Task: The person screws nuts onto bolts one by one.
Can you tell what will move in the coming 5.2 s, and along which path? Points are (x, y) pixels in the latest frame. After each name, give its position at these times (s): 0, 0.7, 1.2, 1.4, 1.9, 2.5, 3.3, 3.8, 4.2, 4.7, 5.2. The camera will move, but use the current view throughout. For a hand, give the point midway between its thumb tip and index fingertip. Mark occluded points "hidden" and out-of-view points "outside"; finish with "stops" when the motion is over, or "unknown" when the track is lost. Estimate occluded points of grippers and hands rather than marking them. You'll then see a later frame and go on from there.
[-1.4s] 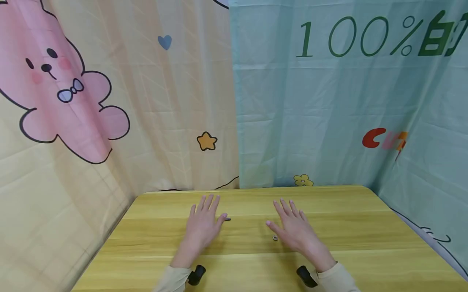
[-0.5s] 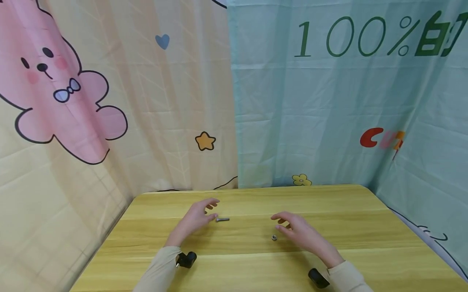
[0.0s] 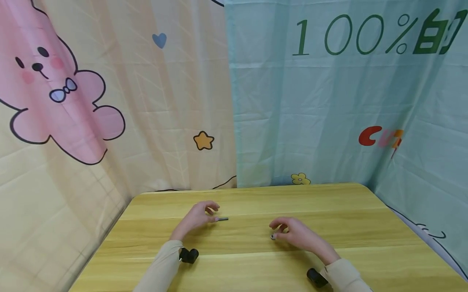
metal bolt: (222, 219) (222, 219) (221, 218) (221, 218) (221, 218) (221, 215) (225, 208) (229, 205) (230, 204) (231, 202) (233, 202)
metal hex nut: (273, 237) (273, 237) (273, 237) (272, 238) (273, 238) (273, 237) (273, 238) (272, 233) (266, 215) (263, 206) (260, 202)
left hand: (217, 216) (216, 220) (215, 221) (216, 221) (216, 220) (215, 217) (219, 211) (222, 208) (223, 206) stops
right hand: (270, 234) (270, 240) (270, 241) (270, 241) (270, 241) (269, 241) (269, 242) (268, 236) (264, 218) (260, 208) (258, 205)

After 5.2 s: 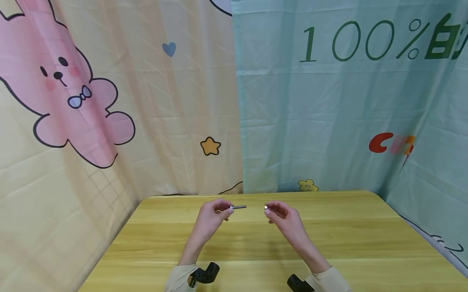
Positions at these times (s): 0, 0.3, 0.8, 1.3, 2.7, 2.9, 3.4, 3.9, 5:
metal bolt: (238, 207) (242, 207) (245, 208) (248, 209) stops
metal hex nut: (266, 208) (264, 207) (258, 208) stops
left hand: (232, 210) (235, 210) (239, 210) (241, 211) stops
right hand: (264, 210) (262, 210) (256, 210) stops

